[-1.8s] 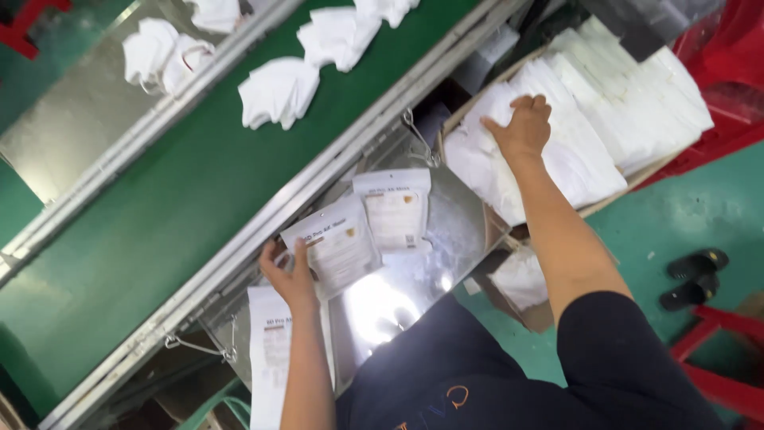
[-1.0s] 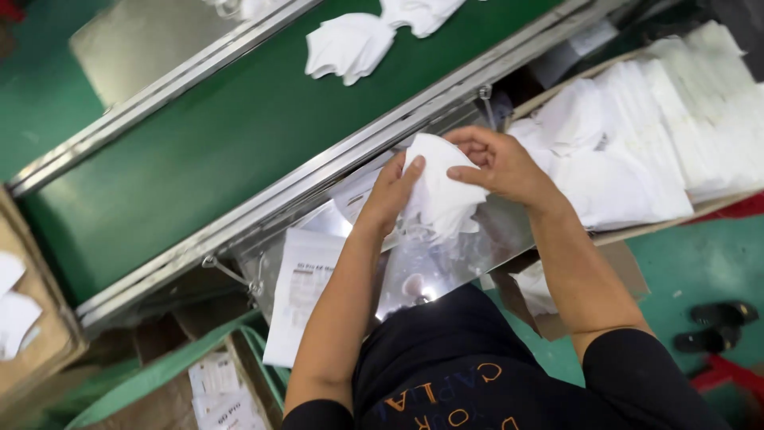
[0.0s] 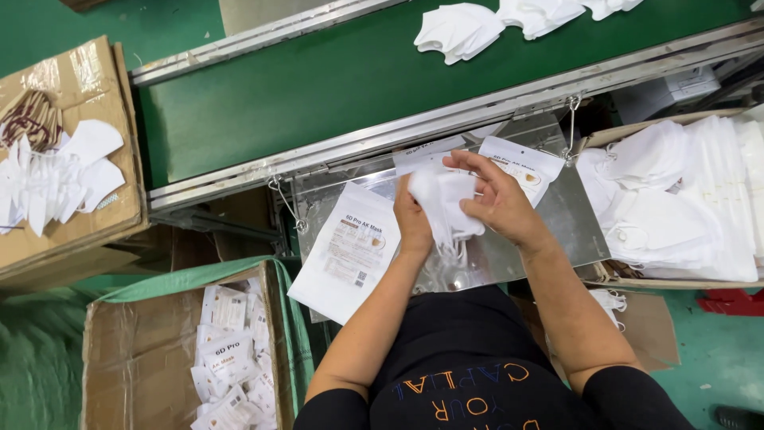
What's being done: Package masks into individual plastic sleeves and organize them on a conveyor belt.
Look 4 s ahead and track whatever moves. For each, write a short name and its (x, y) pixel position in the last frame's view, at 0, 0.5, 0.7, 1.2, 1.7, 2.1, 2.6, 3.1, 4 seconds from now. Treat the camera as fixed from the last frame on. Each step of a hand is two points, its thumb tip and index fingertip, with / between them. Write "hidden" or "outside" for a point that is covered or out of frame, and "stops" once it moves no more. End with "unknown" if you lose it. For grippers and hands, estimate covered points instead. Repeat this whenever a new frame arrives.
stack of white masks: (444, 203) (412, 178) (406, 183) (380, 145) (348, 67) (328, 117) (385, 35) (388, 88) (380, 76)
small bunch of white masks: hidden (573, 161) (667, 176) (650, 179) hidden hidden hidden hidden hidden
fanned pile of white masks: (458, 31) (458, 31) (458, 31) (458, 31) (458, 31) (377, 64) (426, 70) (410, 100) hidden
fanned pile of white masks: (540, 12) (540, 12) (540, 12) (540, 12) (476, 55) (409, 56) (433, 69) hidden hidden
left hand: (413, 186)/(437, 171) (391, 175)/(402, 173) (390, 183)/(382, 180) (354, 148)/(352, 144) (319, 74)/(320, 69) (313, 119)/(316, 119) (369, 42)/(378, 43) (378, 90)/(341, 87) (384, 101)/(356, 63)
right hand: (463, 208)/(453, 157) (586, 174)/(603, 135) (686, 186)/(717, 159) (661, 177)/(696, 155) (475, 97)/(503, 61) (393, 106)/(396, 69) (402, 112)/(400, 80) (522, 79)/(544, 51) (406, 109)/(416, 36)

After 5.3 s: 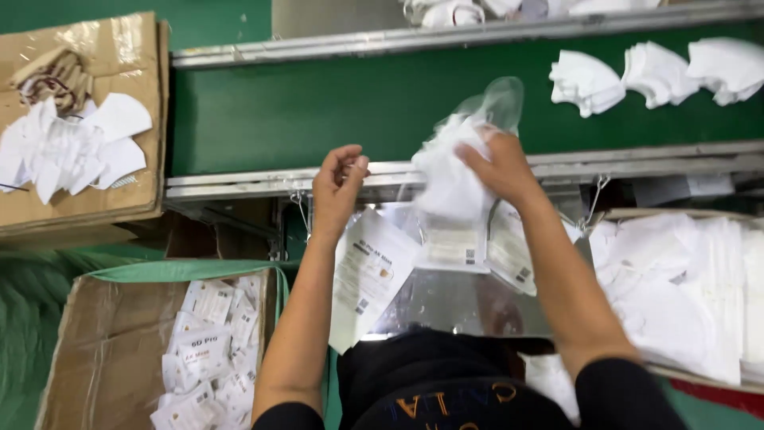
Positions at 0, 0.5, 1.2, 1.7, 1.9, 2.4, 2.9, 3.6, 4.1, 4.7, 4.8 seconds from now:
stack of white masks: (456, 173) (442, 292) (432, 308) (471, 240) (416, 249) (467, 226) (474, 223) (453, 230) (456, 237) (462, 249) (457, 245)
printed plastic mask pouch: (368, 275) (368, 275) (368, 275) (374, 288) (417, 298) (455, 273) (444, 291) (423, 291) (450, 284) (441, 301) (429, 295)
left hand: (364, 161)/(360, 150) (428, 313)/(432, 258) (419, 315)/(428, 261) (377, 264)/(379, 260) (402, 283)/(413, 272) (430, 276)/(425, 263) (446, 274)/(452, 266) (442, 261)/(425, 214) (454, 271)/(434, 230) (456, 281)/(437, 238) (458, 277)/(437, 238)
right hand: (473, 151)/(466, 143) (433, 306)/(443, 274) (424, 319)/(429, 285) (474, 243)/(481, 219) (426, 272)/(440, 239) (462, 246)/(468, 214) (481, 243)/(467, 216) (469, 261)/(455, 226) (473, 261)/(461, 232) (478, 277)/(467, 257) (475, 275)/(463, 252)

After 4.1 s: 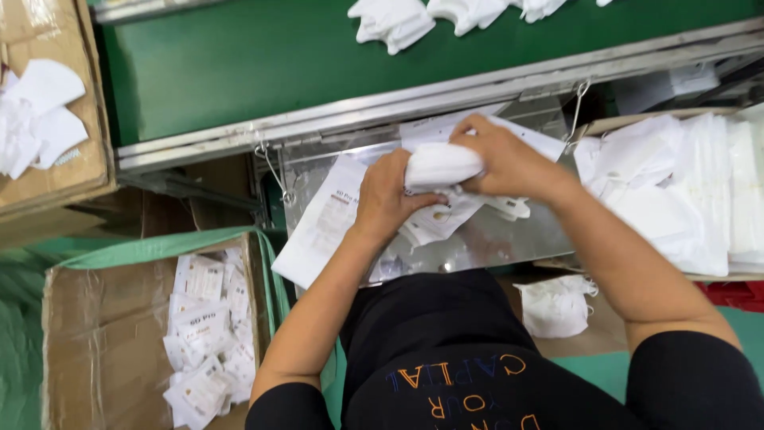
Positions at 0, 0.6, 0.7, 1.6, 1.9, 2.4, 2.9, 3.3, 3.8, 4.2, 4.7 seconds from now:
stack of white masks: (442, 167) (450, 179) (445, 177) (452, 200) hidden hidden hidden hidden hidden hidden hidden
printed plastic mask pouch: (439, 215) (437, 236) (424, 231) (438, 239) (436, 237) (416, 226) (471, 161) (537, 138) stops
fanned pile of white masks: (390, 21) (390, 21) (390, 21) (390, 21) (390, 21) (390, 21) (390, 21) outside outside outside outside
fanned pile of white masks: (466, 12) (466, 12) (466, 12) (466, 12) (466, 12) (466, 12) (466, 12) (466, 12) outside hidden hidden
left hand: (445, 204)/(418, 164) (448, 214)/(422, 172) (449, 210)/(422, 172) (463, 222)/(448, 189) (450, 208)/(447, 196) (415, 189)/(409, 185) (437, 128)/(428, 127) (339, 52)/(324, 50) (359, 55)/(338, 57) (413, 49)/(397, 2) (409, 37)/outside
right hand: (463, 190)/(447, 161) (470, 206)/(456, 187) (467, 205)/(452, 183) (476, 225)/(466, 214) (460, 231)/(450, 220) (418, 206)/(419, 192) (536, 77)/(551, 68) (499, 10)/outside (418, 31)/(421, 0) (428, 37)/outside (454, 22)/(456, 0)

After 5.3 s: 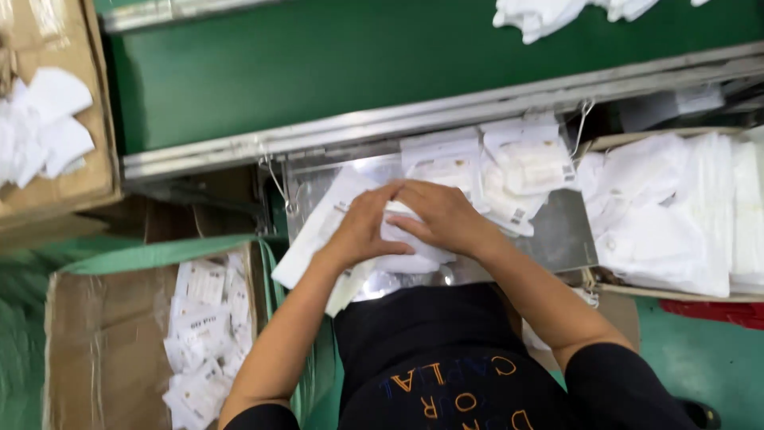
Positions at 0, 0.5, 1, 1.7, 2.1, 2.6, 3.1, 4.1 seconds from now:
fanned pile of white masks: (412, 236) (414, 266) (446, 192) (461, 166) (459, 182) (438, 161) (439, 184) hidden
printed plastic mask pouch: (322, 233) (322, 233) (355, 240) (435, 211) (418, 246) (426, 215) (415, 235) (436, 238)
left hand: (411, 253)/(402, 183) (406, 272)/(414, 232) (362, 220)/(363, 213) (410, 235)/(408, 223) (415, 226)/(423, 213) (432, 209)/(431, 201) (412, 215)/(392, 183) (421, 225)/(411, 215)
right hand: (400, 223)/(398, 195) (415, 275)/(421, 231) (462, 198)/(465, 168) (438, 198)/(443, 161) (471, 197)/(450, 161) (445, 183)/(437, 138) (450, 220)/(440, 198) (440, 232)/(431, 222)

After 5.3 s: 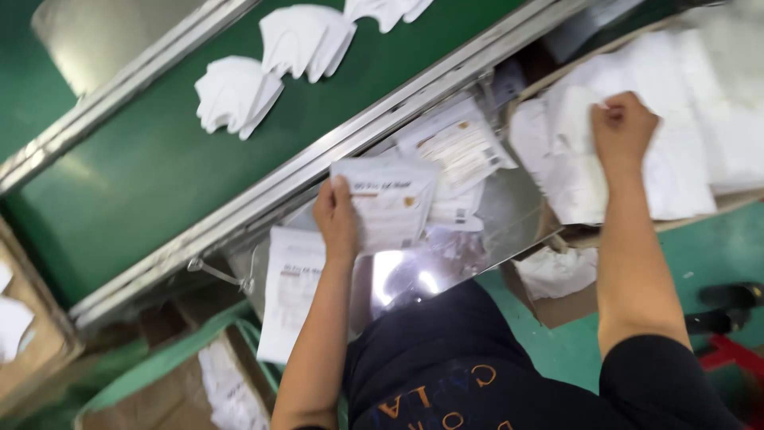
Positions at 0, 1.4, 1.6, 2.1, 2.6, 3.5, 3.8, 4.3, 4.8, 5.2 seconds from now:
printed plastic mask pouch: (386, 205) (385, 197) (390, 198) (390, 195) (359, 217) stops
stack of white masks: (587, 117) (594, 98) (589, 99) (604, 95) (451, 181) (354, 221) (377, 208) (396, 203) (302, 192) (193, 150)
fanned pile of white masks: (236, 96) (236, 96) (236, 96) (236, 96) (236, 96) (236, 96) (236, 96) (236, 96) (236, 96) (180, 164)
fanned pile of white masks: (387, 11) (387, 11) (387, 11) (387, 11) (387, 11) (387, 11) (387, 11) (387, 11) (387, 11) (322, 56)
left hand: (339, 182)/(348, 192) (336, 164)/(334, 167) (365, 177)/(336, 163) (359, 184)/(337, 172) (433, 154)/(437, 138) (340, 194)/(364, 179) (349, 190)/(366, 179) (356, 186)/(369, 175) (328, 199)/(313, 171) (201, 137)/(173, 131)
right hand: (598, 110)/(605, 108) (561, 113)/(587, 109) (555, 120)/(591, 101) (604, 103)/(630, 98) (474, 180)/(469, 140) (371, 228)/(334, 164) (393, 183)/(383, 158) (539, 125)/(553, 104) (326, 176)/(313, 136) (322, 80)/(327, 40)

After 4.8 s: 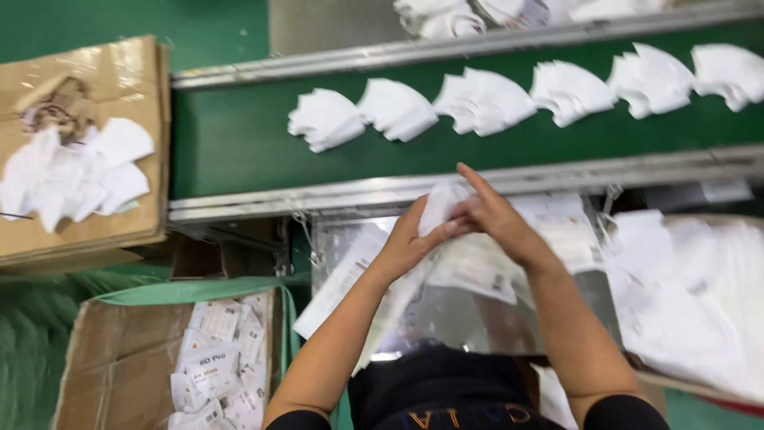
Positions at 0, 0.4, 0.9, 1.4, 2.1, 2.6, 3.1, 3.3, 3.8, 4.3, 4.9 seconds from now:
stack of white masks: (444, 207) (334, 134) (291, 120) (363, 122) (407, 142) (395, 141) (427, 193) (457, 309) (432, 321) (446, 262) (465, 229)
fanned pile of white masks: (325, 118) (335, 156) hidden hidden hidden hidden hidden hidden hidden hidden hidden
fanned pile of white masks: (398, 109) (398, 109) (350, 110) hidden hidden hidden hidden hidden hidden hidden hidden
fanned pile of white masks: (482, 102) (478, 120) (365, 112) hidden hidden hidden hidden hidden hidden hidden hidden
printed plastic mask pouch: (346, 281) (346, 281) (346, 281) (346, 281) (346, 281) (346, 281) (346, 281) (346, 281) (346, 281) (373, 306) (397, 293)
left hand: (451, 222)/(443, 194) (339, 124)/(318, 108) (297, 120)/(264, 118) (358, 135)/(340, 105) (399, 160)/(378, 104) (394, 155)/(389, 100) (323, 198)/(313, 183) (315, 217)/(323, 196) (422, 343)/(424, 298) (378, 273)/(378, 260) (394, 283)/(392, 275)
right hand: (466, 203)/(465, 167) (464, 128)/(485, 101) (341, 125)/(342, 94) (379, 152)/(384, 91) (393, 151)/(396, 95) (392, 146)/(397, 107) (433, 199)/(426, 187) (396, 263)/(407, 252) (426, 354)/(430, 310) (462, 266)/(455, 240) (461, 233)/(463, 198)

